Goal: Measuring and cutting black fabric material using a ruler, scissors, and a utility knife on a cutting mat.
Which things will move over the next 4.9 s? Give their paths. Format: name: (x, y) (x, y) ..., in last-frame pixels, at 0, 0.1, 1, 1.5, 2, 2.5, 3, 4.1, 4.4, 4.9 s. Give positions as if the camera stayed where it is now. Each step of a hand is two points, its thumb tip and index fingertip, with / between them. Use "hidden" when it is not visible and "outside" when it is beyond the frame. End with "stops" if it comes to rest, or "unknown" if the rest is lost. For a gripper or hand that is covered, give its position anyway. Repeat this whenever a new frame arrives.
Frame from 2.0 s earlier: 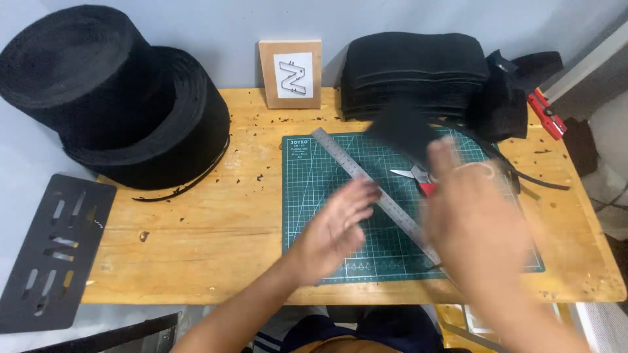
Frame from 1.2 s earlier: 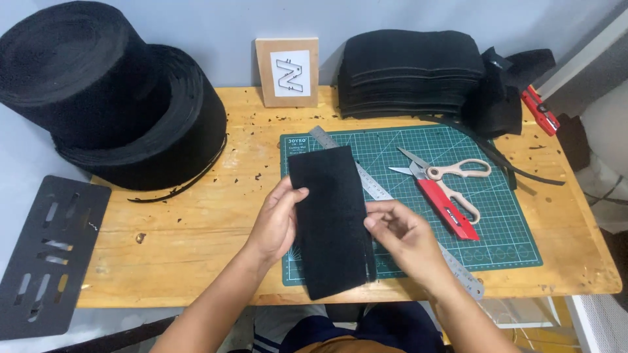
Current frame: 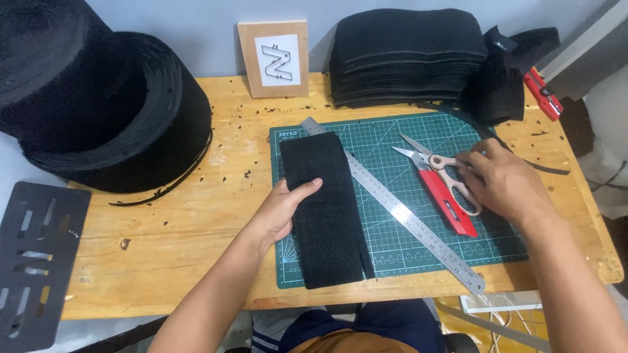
beige-handled scissors: (442, 166) (440, 165) (453, 166) (484, 158) (391, 287) (378, 280) (357, 260) (356, 262) (350, 259) (356, 253)
left hand: (321, 182)/(280, 181) (321, 182)/(281, 181) (319, 180)/(287, 178) (317, 180)/(299, 174) (316, 182)/(317, 166) (314, 184)/(312, 167) (319, 194)/(315, 184) (322, 213)/(316, 217) (324, 219)/(289, 231) (319, 212)/(324, 207)
right hand: (460, 172)/(457, 155) (461, 172)/(457, 154) (469, 197)/(467, 158) (505, 195)/(503, 156) (422, 339)/(389, 298) (407, 333)/(383, 288) (380, 312)/(361, 267) (375, 299)/(355, 247) (374, 297)/(354, 247) (371, 292)/(356, 253)

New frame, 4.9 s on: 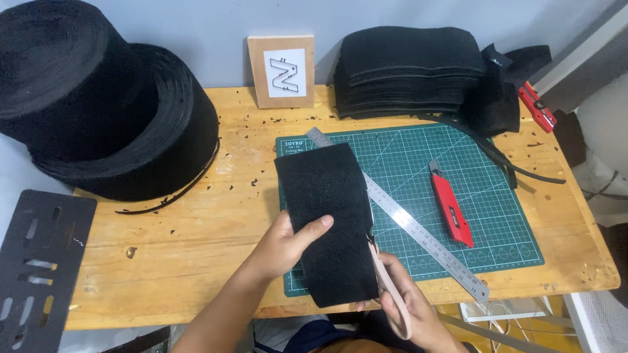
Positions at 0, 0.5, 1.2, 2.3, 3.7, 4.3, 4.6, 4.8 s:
black rectangular fabric piece: (328, 224) (326, 227) (324, 229) (323, 226) (319, 229) (314, 211) stops
beige-handled scissors: (375, 254) (371, 256) (369, 255) (370, 257) (365, 276) (471, 229) (481, 192) (479, 192)
left hand: (328, 217)/(332, 213) (323, 205)/(310, 227) (323, 204)/(305, 230) (293, 211)/(315, 201) (310, 209)/(345, 201) (306, 203)/(339, 193) (309, 205)/(340, 195) (311, 206)/(342, 197)
right hand: (381, 295)/(364, 258) (381, 297)/(364, 260) (376, 297)/(359, 253) (379, 297)/(354, 257) (376, 315)/(357, 272) (478, 268)/(484, 228) (484, 214)/(499, 189) (483, 216)/(498, 192)

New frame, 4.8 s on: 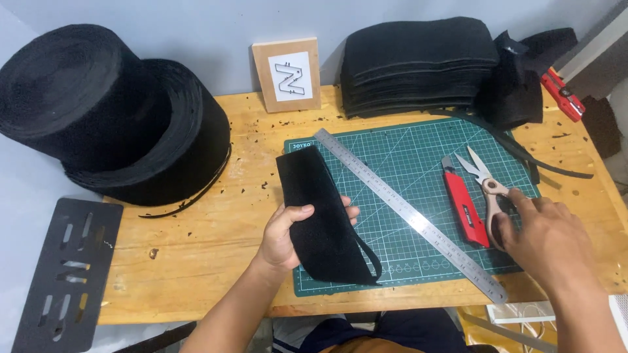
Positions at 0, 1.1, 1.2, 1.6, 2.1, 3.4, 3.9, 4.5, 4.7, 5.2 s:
black rectangular fabric piece: (319, 217) (332, 219) (331, 220) (328, 220) (330, 221) (325, 228) (326, 221) stops
left hand: (312, 209)/(344, 199) (319, 209)/(326, 197) (320, 209)/(325, 197) (323, 210)/(328, 196) (321, 200)/(323, 189) (327, 206)/(329, 180) (329, 203)/(329, 175) (323, 199)/(326, 172) (323, 207)/(324, 171) (321, 205)/(329, 180)
right hand: (497, 216)/(515, 190) (371, 230)/(372, 214) (370, 230)/(372, 214) (355, 234)/(364, 226) (368, 236)/(372, 213) (334, 272)/(328, 252) (323, 288)/(309, 266) (324, 286)/(304, 266) (321, 292)/(302, 270) (310, 306)/(298, 278)

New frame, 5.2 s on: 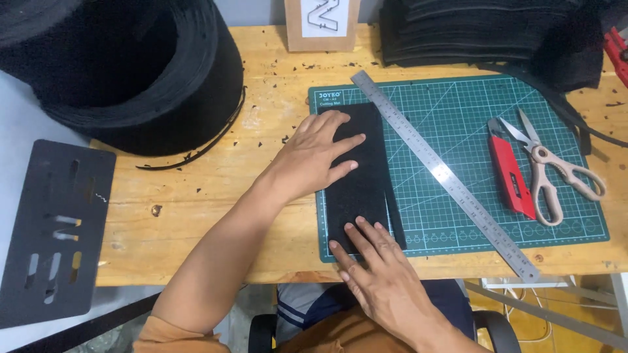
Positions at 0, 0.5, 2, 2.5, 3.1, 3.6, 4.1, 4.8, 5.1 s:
steel ruler: (440, 171) (440, 171) (440, 171) (440, 171) (440, 171) (440, 171) (442, 174) (413, 196) (397, 199)
left hand: (353, 165)/(363, 137) (360, 190)/(363, 134) (344, 166)/(345, 132) (339, 172)/(362, 151) (367, 186)/(370, 147) (368, 187)/(374, 146) (368, 187)/(374, 146) (369, 186)/(374, 146) (369, 187)/(368, 146)
right hand: (342, 273)/(330, 244) (340, 280)/(332, 246) (344, 279)/(331, 250) (343, 279)/(332, 250) (367, 259)/(366, 236) (428, 215)/(447, 196) (461, 211)/(488, 208) (420, 260)/(427, 215) (396, 260)/(409, 213)

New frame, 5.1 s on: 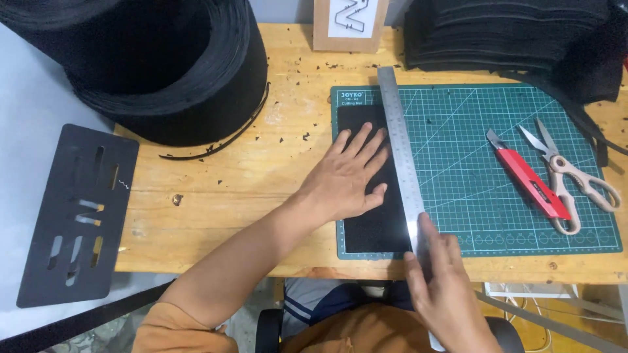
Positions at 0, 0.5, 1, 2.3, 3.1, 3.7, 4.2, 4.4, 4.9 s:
steel ruler: (412, 201) (395, 207) (392, 209) (392, 206) (393, 204) (390, 205) (390, 205) (390, 206) (384, 208)
right hand: (410, 261)/(425, 215) (389, 249)/(405, 215) (383, 244)/(406, 216) (370, 265)/(353, 236) (372, 264)/(358, 239) (394, 312)/(397, 291) (396, 310)/(392, 294) (398, 309)/(391, 295) (400, 315)/(391, 309)

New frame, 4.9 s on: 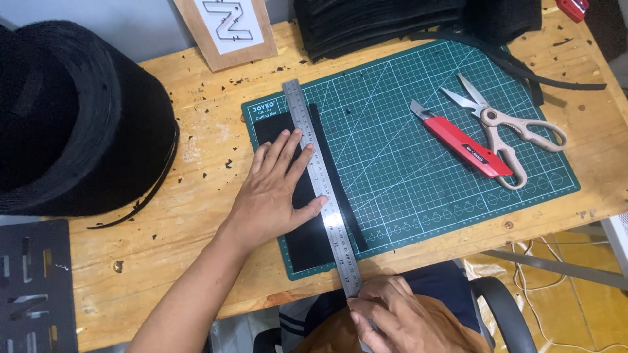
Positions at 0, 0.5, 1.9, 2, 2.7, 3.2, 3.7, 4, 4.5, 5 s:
red utility knife: (461, 143) (461, 143) (461, 143) (461, 143) (461, 143) (461, 143) (461, 143) (461, 143) (459, 141) (447, 148)
right hand: (374, 313)/(366, 307) (358, 315)/(350, 305) (383, 313)/(364, 305) (381, 312)/(361, 303) (373, 315)/(358, 306) (374, 314)/(357, 306) (359, 314)/(355, 296) (476, 193)/(481, 196) (451, 172)/(470, 133) (444, 161)/(446, 139)

